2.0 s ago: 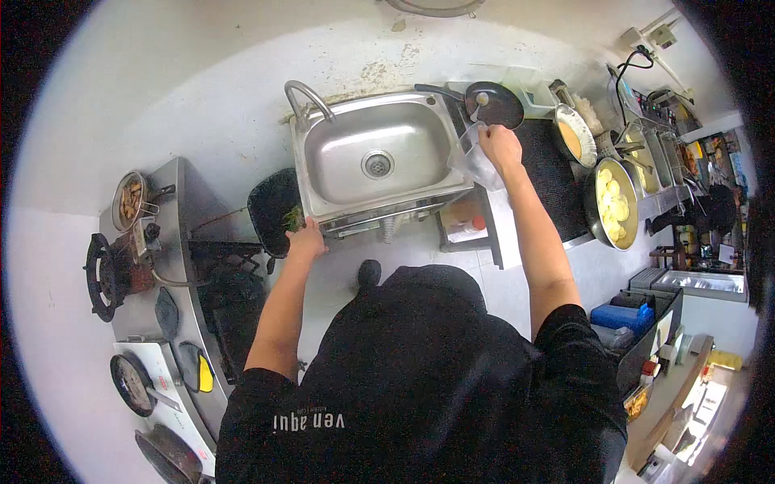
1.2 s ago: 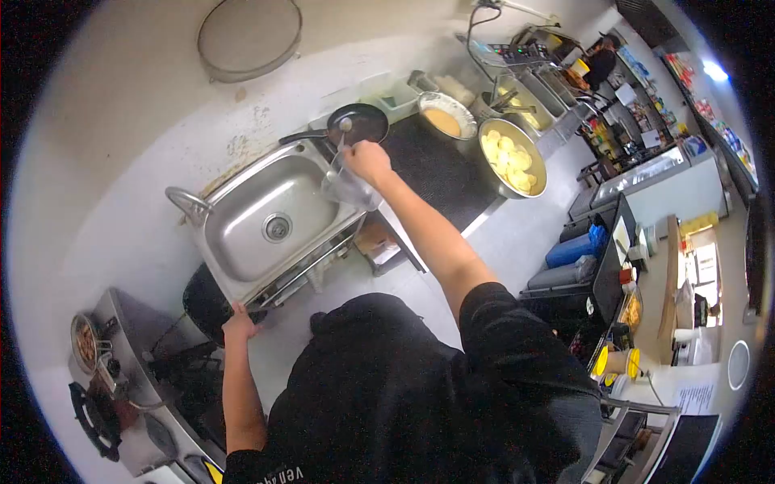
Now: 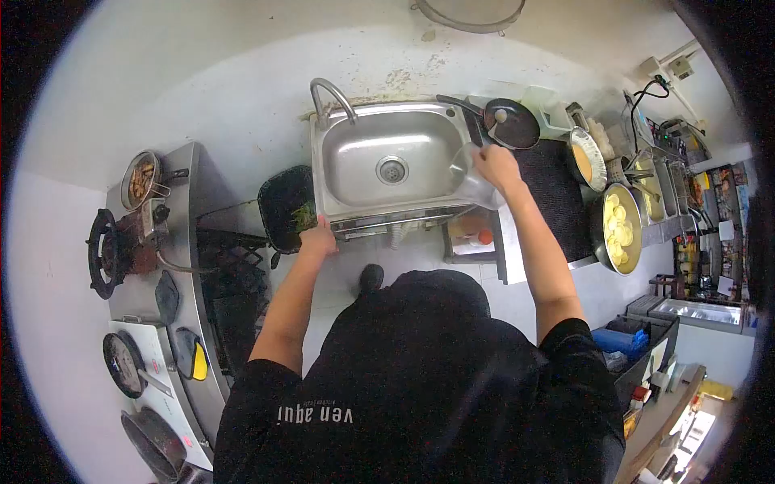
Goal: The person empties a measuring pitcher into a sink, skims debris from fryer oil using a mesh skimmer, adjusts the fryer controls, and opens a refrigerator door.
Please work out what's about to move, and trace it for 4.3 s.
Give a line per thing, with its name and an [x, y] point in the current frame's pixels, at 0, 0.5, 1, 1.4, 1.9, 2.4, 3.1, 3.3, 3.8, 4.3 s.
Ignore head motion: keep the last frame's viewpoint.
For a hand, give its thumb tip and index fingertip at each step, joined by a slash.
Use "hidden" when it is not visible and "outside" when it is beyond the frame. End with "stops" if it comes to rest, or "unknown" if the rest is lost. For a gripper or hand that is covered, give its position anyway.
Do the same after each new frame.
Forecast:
clear plastic measuring pitcher: [475, 177] [395, 164] [438, 144] [494, 169] [493, 179] [492, 178] [480, 181] [474, 176] [451, 152] [435, 138]
right hand: [472, 154]/[482, 160] [384, 159]/[399, 160] [473, 123]/[475, 144] [505, 150]/[511, 161] [504, 154]/[511, 165] [501, 151]/[509, 161] [484, 152]/[495, 162] [472, 147]/[484, 155] [440, 126]/[454, 133] [419, 112]/[433, 115]

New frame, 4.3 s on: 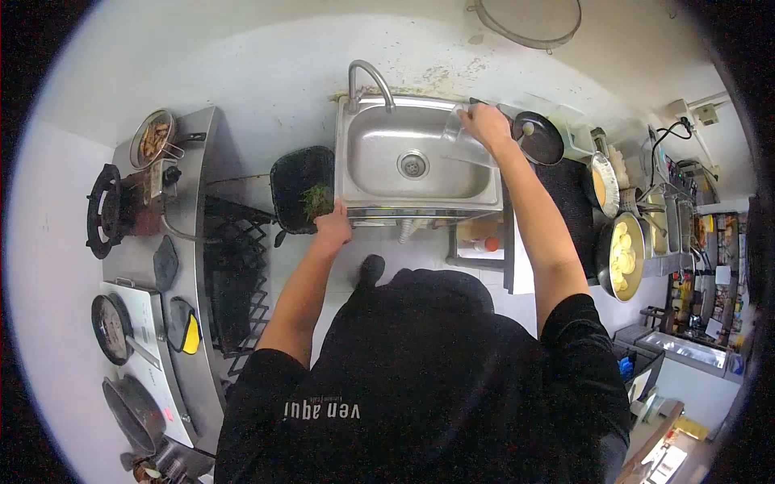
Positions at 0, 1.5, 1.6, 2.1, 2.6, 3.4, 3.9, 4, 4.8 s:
clear plastic measuring pitcher: [467, 140] [459, 139] [459, 137] [468, 124] [542, 176] [579, 209] stops
left hand: [347, 237]/[343, 212] [349, 239]/[342, 206] [349, 239]/[342, 207] [347, 235]/[342, 206] [347, 242]/[341, 204] [458, 263]/[448, 246] [559, 341]/[570, 322] [570, 349]/[583, 330] [676, 239]/[679, 223]
right hand: [458, 112]/[471, 118] [442, 119]/[456, 120] [441, 120]/[454, 121] [443, 128]/[447, 131] [580, 171]/[568, 184] [579, 405]/[591, 390] [617, 456]/[628, 448] [630, 447]/[640, 439] [656, 350]/[656, 344]

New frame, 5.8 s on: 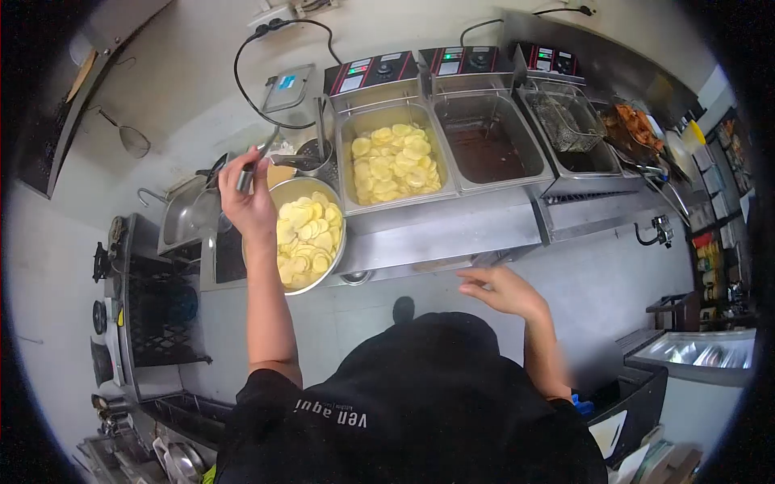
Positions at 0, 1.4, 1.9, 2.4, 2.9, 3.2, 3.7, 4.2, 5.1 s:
wire fry basket of fried chicken: [634, 127] [634, 127] [634, 127] [636, 127] [645, 133] [655, 122] [658, 112] [636, 135] [630, 140]
long-handled round mesh skimmer: hidden [627, 143] [627, 143] [627, 143] [637, 157] [639, 147] [680, 183] [685, 236] [662, 290]
left hand: [267, 159]/[257, 153] [459, 128]/[455, 100] [688, 184]/[681, 194] [677, 156]/[679, 161] [684, 146]/[683, 149] [692, 136]/[696, 147] [696, 133]/[699, 143] [670, 153]/[673, 161] [657, 154]/[662, 156]
right hand: [464, 290]/[462, 274] [510, 286]/[512, 281] [617, 277]/[610, 273] [698, 229]/[692, 226] [665, 197]/[660, 201] [664, 205]/[662, 210] [694, 262]/[689, 258] [682, 311]/[678, 306] [635, 352]/[631, 346]

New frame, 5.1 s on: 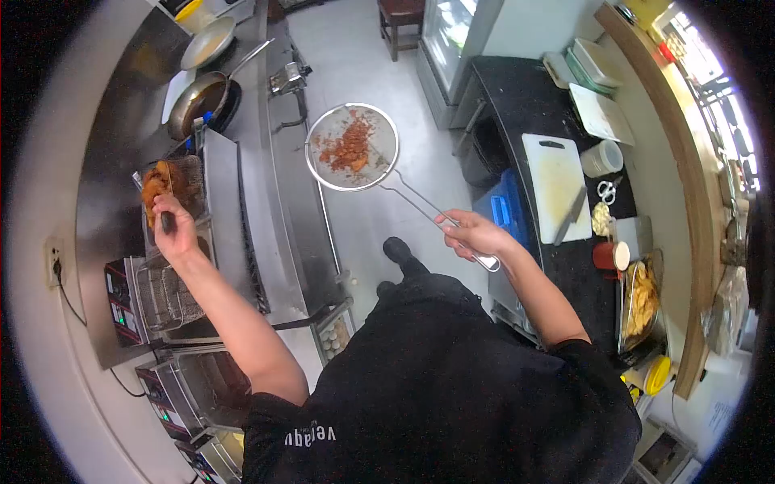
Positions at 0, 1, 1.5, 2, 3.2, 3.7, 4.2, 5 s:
long-handled round mesh skimmer: [352, 148] [490, 139] [485, 136] [483, 137] [367, 160] [225, 71] [157, 132] [221, 212]
left hand: [156, 209]/[157, 192] [241, 213]/[258, 209] [317, 239]/[297, 231] [318, 242]/[299, 231] [336, 277]/[317, 264] [325, 307]/[305, 298] [161, 418]/[150, 407] [152, 385]/[152, 388]
right hand: [444, 230]/[435, 225] [489, 185]/[488, 184] [494, 170]/[501, 172] [486, 177]/[493, 176] [437, 222]/[431, 222] [345, 157]/[340, 153] [309, 212]/[304, 199] [396, 293]/[391, 269]

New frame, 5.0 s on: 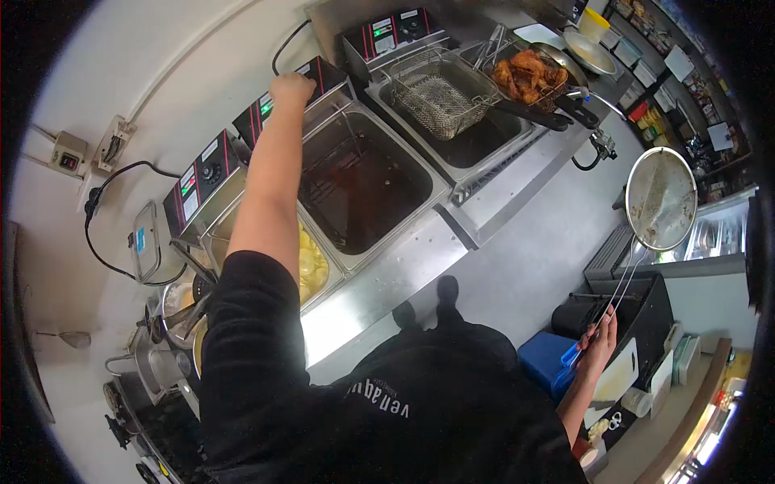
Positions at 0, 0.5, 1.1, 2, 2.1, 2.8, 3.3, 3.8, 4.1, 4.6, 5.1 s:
long-handled round mesh skimmer: [661, 200] [641, 115] [633, 82] [492, 38] [493, 43] [497, 73] [483, 69] [417, 100] [380, 111] [358, 129] [333, 144]
fryer control head with heating element: [288, 102] [288, 102] [288, 102] [288, 102] [288, 102] [285, 105] [269, 80] [256, 73] [238, 68] [235, 79] [236, 78]
left hand: [311, 83]/[299, 84] [310, 93]/[292, 80] [380, 81]/[343, 78] [402, 150]/[391, 143] [310, 114]/[309, 112] [291, 119]/[291, 119] [270, 99]/[271, 96] [250, 85]/[249, 84] [230, 74]/[229, 74] [215, 65]/[208, 70] [213, 50]/[209, 52]
right hand: [609, 317]/[610, 305] [619, 254]/[616, 243] [627, 224]/[622, 212] [568, 184]/[556, 171] [569, 194]/[560, 179] [595, 235]/[587, 217] [592, 220]/[585, 199] [565, 188]/[547, 159] [521, 153]/[503, 136] [481, 144]/[470, 129] [473, 131]/[448, 119]

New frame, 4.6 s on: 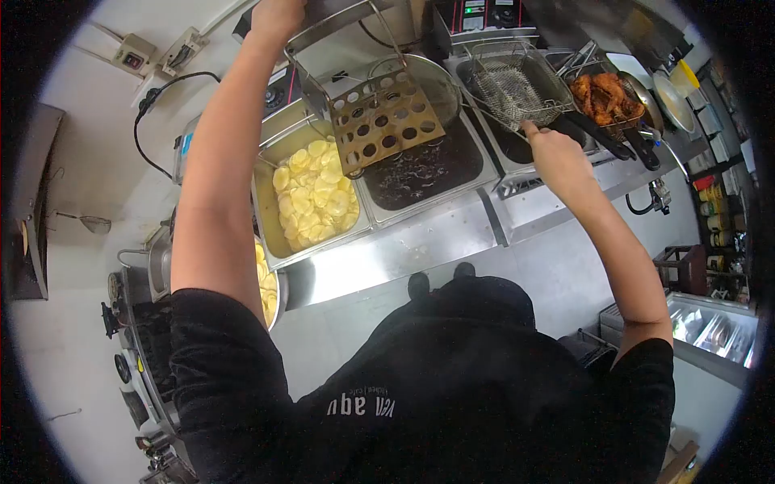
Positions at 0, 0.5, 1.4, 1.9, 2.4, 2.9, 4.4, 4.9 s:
long-handled round mesh skimmer: [424, 92] [398, 100] [421, 163] [420, 151] [419, 143] [416, 142] [424, 147] [426, 133]
fryer control head with heating element: [317, 17] [319, 17] [319, 4] outside outside [314, 5] outside outside
left hand: [299, 0]/[292, 3] outside outside outside outside outside outside outside
right hand: [539, 143]/[532, 126] [536, 129]/[515, 110] [551, 192]/[547, 178] [518, 184]/[527, 180] [527, 187]/[528, 179] [532, 135]/[523, 124] [518, 192]/[519, 186] [538, 151]/[535, 145]

